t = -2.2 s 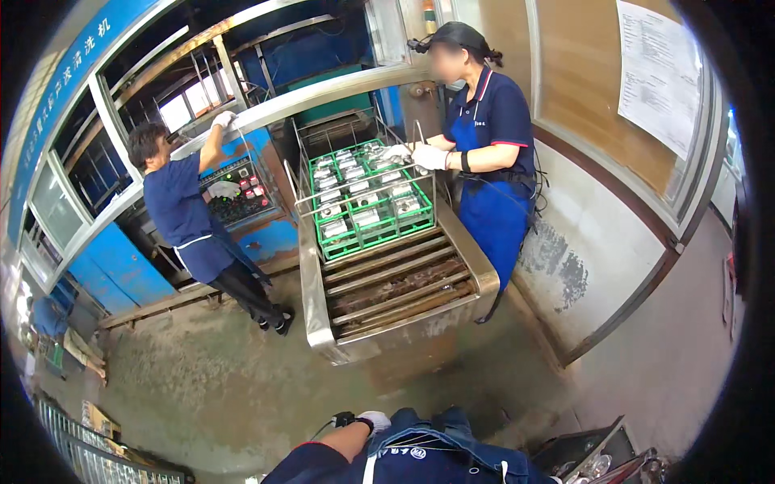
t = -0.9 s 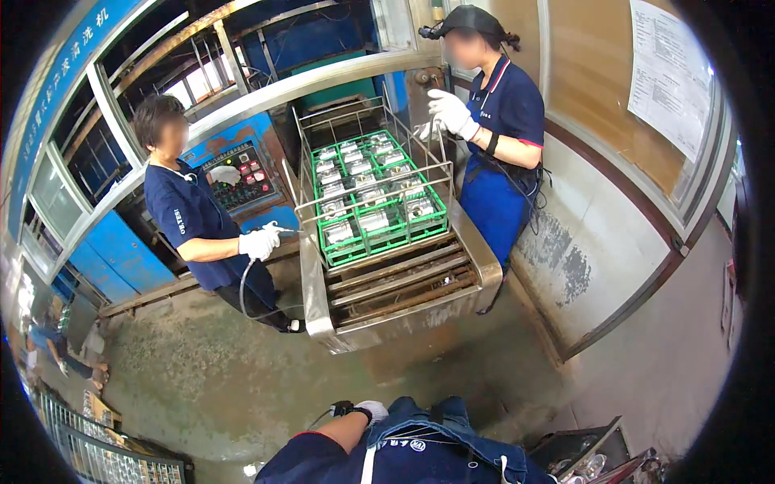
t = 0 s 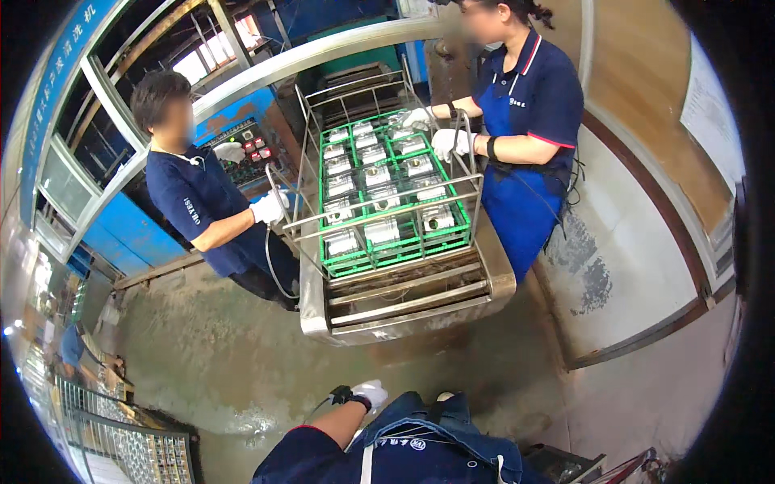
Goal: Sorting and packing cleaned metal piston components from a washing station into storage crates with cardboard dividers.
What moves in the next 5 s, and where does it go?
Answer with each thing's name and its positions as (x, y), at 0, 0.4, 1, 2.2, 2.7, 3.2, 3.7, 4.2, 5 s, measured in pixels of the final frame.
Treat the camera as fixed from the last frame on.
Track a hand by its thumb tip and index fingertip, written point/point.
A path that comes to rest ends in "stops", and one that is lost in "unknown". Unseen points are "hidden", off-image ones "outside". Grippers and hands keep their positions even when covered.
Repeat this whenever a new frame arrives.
silver metal piston: (437, 219) (437, 219) (437, 219) (437, 219) (437, 219) (437, 224) (430, 212) (447, 207) (427, 207)
left hand: (384, 396)/(380, 396) (370, 314)/(360, 306) (362, 252)/(351, 241) (361, 245)/(352, 239) (345, 240)/(337, 229) (346, 252)/(337, 247) (346, 260)/(343, 254) (314, 222)/(307, 207) (331, 234)/(325, 233)
right hand: (523, 477)/(526, 478) (517, 371)/(529, 362) (391, 249)/(413, 232) (385, 249)/(388, 237) (436, 266)/(441, 257) (442, 233)/(458, 215) (436, 230)/(439, 205) (440, 219)/(440, 220) (435, 186)/(438, 176)

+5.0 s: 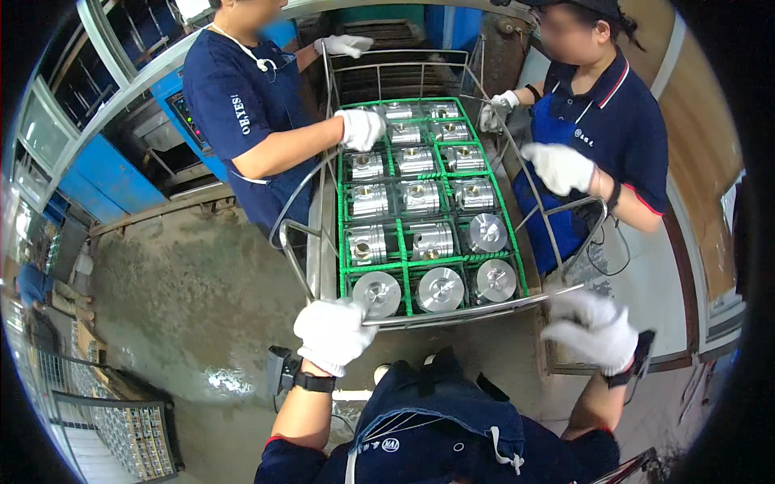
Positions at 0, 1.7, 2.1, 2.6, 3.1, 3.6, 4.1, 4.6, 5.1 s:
metal wire basket with green rack: (421, 212) (415, 211) (412, 208) (421, 206) (412, 202) (408, 196) (417, 193) (424, 199) (422, 200)
silver metal piston: (420, 197) (420, 197) (420, 197) (424, 192) (416, 194) (402, 199) (422, 192) (424, 198) (424, 198)
right hand: (545, 333)/(544, 300) (372, 259)/(384, 220) (364, 261)/(362, 230) (406, 209)/(418, 200) (407, 202)/(421, 176) (380, 210)/(384, 200) (409, 225)/(414, 213) (501, 284)/(523, 280) (507, 267)/(522, 273)

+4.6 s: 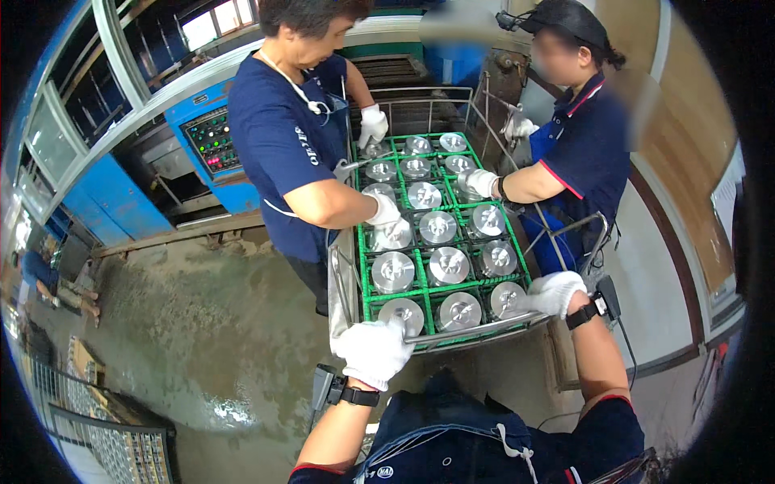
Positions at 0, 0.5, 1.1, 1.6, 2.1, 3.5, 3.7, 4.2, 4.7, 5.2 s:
metal wire basket with green rack: (436, 230) (444, 239) (467, 252) (460, 253) (458, 257) (443, 257) (443, 256) (442, 259) (435, 255) (448, 252)
left hand: (405, 335)/(394, 336) (403, 331)/(388, 328) (386, 330)/(367, 329) (390, 326)/(370, 322) (395, 324)/(377, 320) (386, 309)/(381, 305) (386, 306)/(381, 303) (385, 307)/(381, 304) (384, 311)/(379, 309) (394, 312)/(388, 309)
right hand: (516, 302)/(534, 297) (520, 286)/(533, 291) (506, 283)/(509, 269) (507, 279)/(509, 267) (515, 276)/(519, 268) (516, 269)/(527, 266) (517, 269)/(528, 267) (519, 274)/(530, 272) (512, 267)/(523, 268) (517, 271)/(529, 267)

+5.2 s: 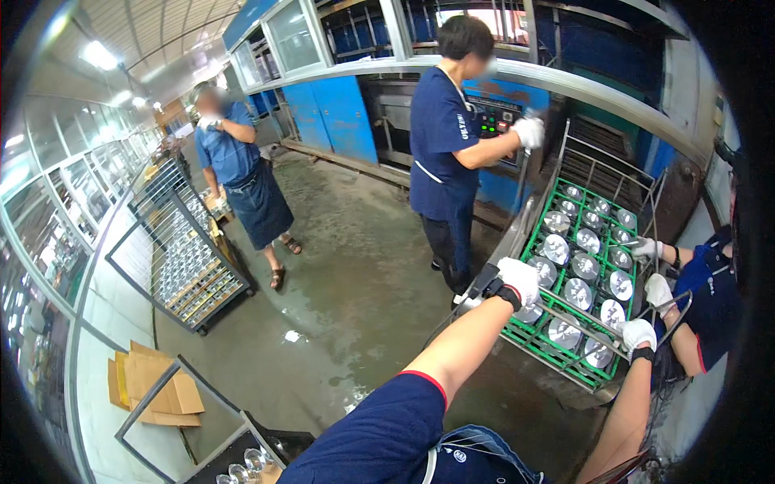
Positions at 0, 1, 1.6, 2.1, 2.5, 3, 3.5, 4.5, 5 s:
silver metal piston: (528, 310) (528, 310) (528, 310) (528, 310) (528, 310) (528, 310) (528, 310) (528, 310) (571, 289)
left hand: (528, 285)/(524, 284) (524, 288)/(517, 285) (524, 288)/(518, 285) (523, 287)/(518, 284) (522, 285)/(519, 282) (521, 286)/(516, 283) (525, 292)/(514, 285) (524, 298)/(508, 282) (562, 301)/(556, 291)
right hand: (618, 326)/(626, 334) (614, 326)/(622, 333) (614, 326)/(620, 334) (615, 323)/(622, 330) (618, 325)/(623, 332) (614, 318)/(621, 329) (603, 326)/(617, 324) (602, 317)/(608, 322) (602, 293)/(611, 291)

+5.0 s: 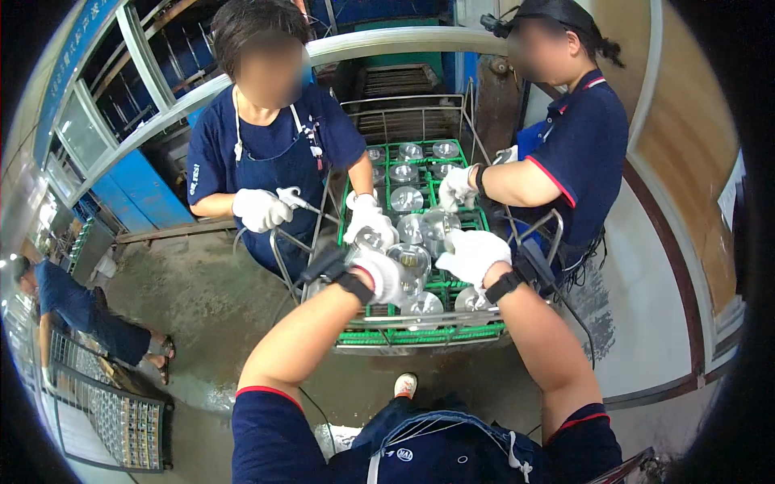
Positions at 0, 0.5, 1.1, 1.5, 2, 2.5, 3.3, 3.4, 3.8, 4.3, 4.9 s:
silver metal piston: (408, 266) (417, 270) (420, 293) (431, 294) (389, 292) (490, 444) outside outside outside outside outside
silver metal piston: (369, 240) (369, 240) (412, 231) (402, 240) (426, 244) (458, 264) (544, 321) (530, 294) (362, 202) (401, 382) outside
silver metal piston: (438, 227) (445, 229) (458, 242) (453, 240) (471, 253) (567, 466) outside outside outside outside outside
left hand: (399, 291)/(389, 281) (423, 301)/(420, 288) (425, 232)/(419, 231) (420, 227)/(415, 232) (408, 204)/(413, 207) (517, 371)/(523, 358) (566, 379)/(570, 375) (556, 367)/(574, 347) (331, 320)/(355, 262) (380, 454)/(398, 445) outside
right hand: (440, 262)/(453, 250) (421, 241)/(424, 234) (407, 278)/(424, 256) (426, 279)/(440, 263) (432, 266)/(434, 236) (522, 469)/(538, 456) outside outside outside outside outside

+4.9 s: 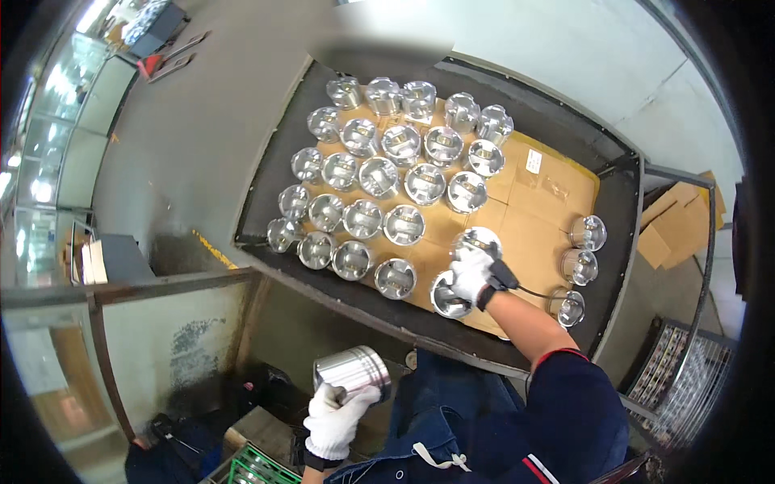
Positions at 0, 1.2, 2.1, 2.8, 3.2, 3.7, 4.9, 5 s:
silver metal piston: (452, 294) (426, 288) hidden hidden hidden hidden hidden hidden
silver metal piston: (352, 376) (465, 310) hidden hidden hidden hidden hidden hidden
silver metal piston: (477, 248) (439, 245) hidden hidden hidden hidden hidden hidden
left hand: (375, 393)/(360, 368) (468, 324)/(467, 322) outside outside outside outside outside outside
right hand: (453, 282)/(459, 273) (488, 321)/(500, 300) (245, 357)/(216, 327) outside outside outside outside outside

